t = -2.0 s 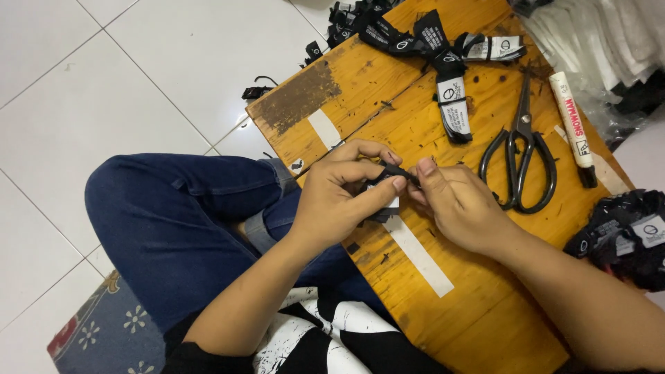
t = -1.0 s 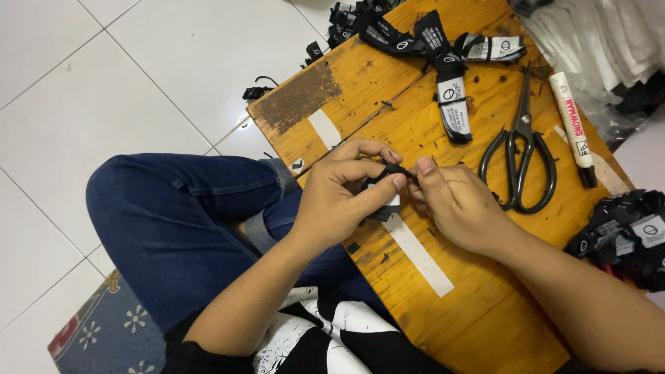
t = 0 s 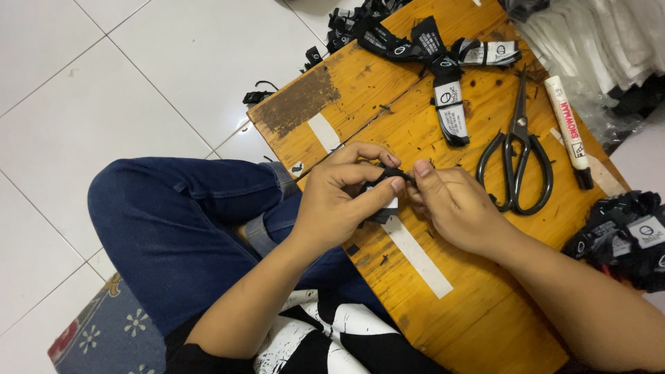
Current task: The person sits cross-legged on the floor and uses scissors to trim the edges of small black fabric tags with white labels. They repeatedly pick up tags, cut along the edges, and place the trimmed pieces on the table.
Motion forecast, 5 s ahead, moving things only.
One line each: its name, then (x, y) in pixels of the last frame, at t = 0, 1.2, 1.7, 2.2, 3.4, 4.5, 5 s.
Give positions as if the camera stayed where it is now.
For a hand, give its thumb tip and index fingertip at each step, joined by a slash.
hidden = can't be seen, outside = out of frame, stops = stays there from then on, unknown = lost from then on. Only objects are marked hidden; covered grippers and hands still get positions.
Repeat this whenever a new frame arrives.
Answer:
bunch of black fabric tags with white labels: (384, 193) (383, 192) (387, 192) (386, 183) (397, 196) (392, 206) (389, 199)
small black thread snips: (412, 181) (418, 174) (456, 176) (448, 206) (464, 183) (472, 165) (459, 169)
left hand: (398, 183)/(400, 180) (398, 181)/(399, 176) (370, 163)/(407, 172) (384, 180)/(394, 145) (400, 192)/(399, 173) (404, 196)/(405, 193) (402, 194)/(407, 187)
right hand: (420, 151)/(428, 216) (431, 154)/(428, 209) (407, 182)/(410, 166) (393, 212)/(391, 200) (408, 179)/(411, 160) (420, 168)/(417, 166) (412, 173)/(411, 172)

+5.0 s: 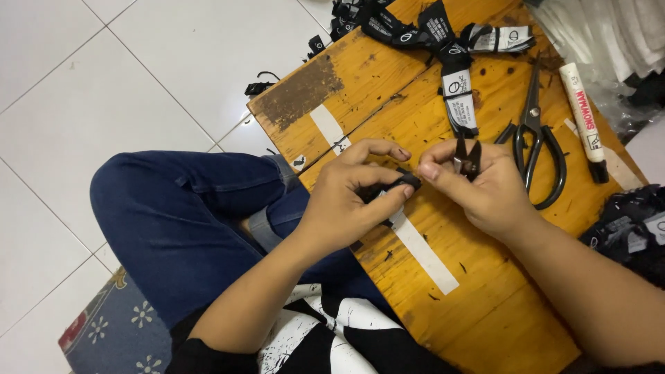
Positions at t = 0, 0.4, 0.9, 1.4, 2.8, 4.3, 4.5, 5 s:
bunch of black fabric tags with white labels: (393, 194) (394, 194) (388, 185) (385, 179) (388, 182) stops
small black thread snips: (467, 162) (497, 130) (459, 159) (425, 172) stops
left hand: (407, 189)/(411, 182) (410, 188)/(411, 186) (400, 176)/(404, 171) (395, 168)/(400, 159) (401, 172)/(406, 164) stops
right hand: (417, 167)/(416, 165) (466, 139)/(458, 155) (468, 147)/(433, 175) (432, 142)/(429, 198) stops

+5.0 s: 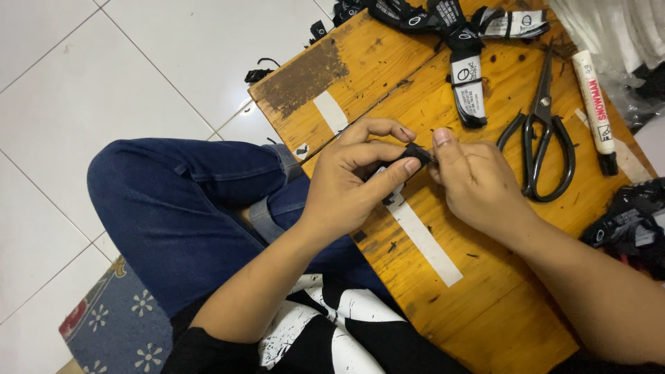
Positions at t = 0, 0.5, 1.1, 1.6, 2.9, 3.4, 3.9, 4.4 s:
small black thread snips: (433, 161) (434, 164) (432, 165) (434, 166) (475, 180) (494, 162) (486, 174) (484, 180)
left hand: (413, 163)/(417, 152) (415, 164)/(419, 155) (415, 167)/(419, 156) (415, 167)/(419, 156) (393, 154)/(414, 138) (406, 167)/(409, 123) (410, 169)/(409, 127) (408, 163)/(399, 150)
right hand: (445, 126)/(441, 192) (440, 128)/(436, 189) (436, 127)/(438, 190) (439, 137)/(441, 194) (414, 172)/(417, 165) (425, 157)/(436, 142) (424, 150)/(423, 147) (421, 166)/(431, 158)

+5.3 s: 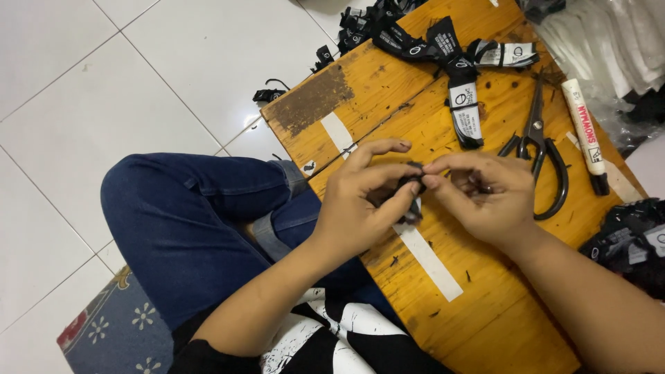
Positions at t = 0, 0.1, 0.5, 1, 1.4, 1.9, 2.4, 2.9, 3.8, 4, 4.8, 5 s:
small black thread snips: (480, 184) (486, 180) (500, 155) (478, 182) (463, 213) (485, 178) (486, 185) (478, 183) (468, 171) (474, 165) (498, 145) (500, 138)
left hand: (412, 184)/(417, 171) (415, 184)/(417, 174) (413, 181)/(414, 177) (407, 172)/(413, 164) (403, 180)/(405, 159) (413, 186)/(413, 158) (417, 189)/(418, 169) (418, 191)/(417, 177) (415, 189)/(414, 180) stops
right hand: (427, 174)/(427, 168) (433, 167)/(432, 160) (472, 138)/(452, 155) (419, 183)/(426, 175) (409, 210)/(413, 211) (422, 176)/(432, 172) (426, 174)/(431, 177) (427, 185)/(427, 174) (429, 172)/(426, 169) (430, 171)/(429, 170) (469, 158)/(459, 168) (473, 143)/(456, 149)

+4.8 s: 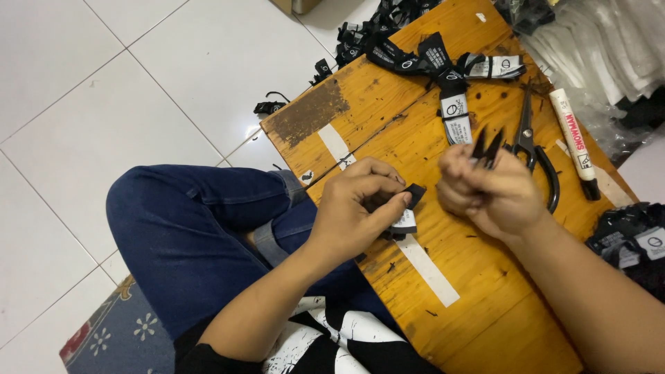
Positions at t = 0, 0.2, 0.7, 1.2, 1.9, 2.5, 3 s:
bunch of black fabric tags with white labels: (403, 212) (402, 208) (403, 205) (392, 199) (392, 204) stops
small black thread snips: (484, 153) (486, 146) (475, 162) (452, 177) (423, 184) stops
left hand: (406, 193)/(406, 190) (405, 191)/(402, 188) (415, 203)/(404, 184) (399, 187)/(396, 179) (403, 190)/(400, 182) (405, 192)/(400, 185) (400, 189)/(397, 184)
right hand: (457, 166)/(449, 175) (461, 151)/(445, 157) (425, 175)/(426, 168) (458, 157)/(428, 190) (434, 155)/(433, 208) (436, 154)/(440, 211) (429, 156)/(436, 213)

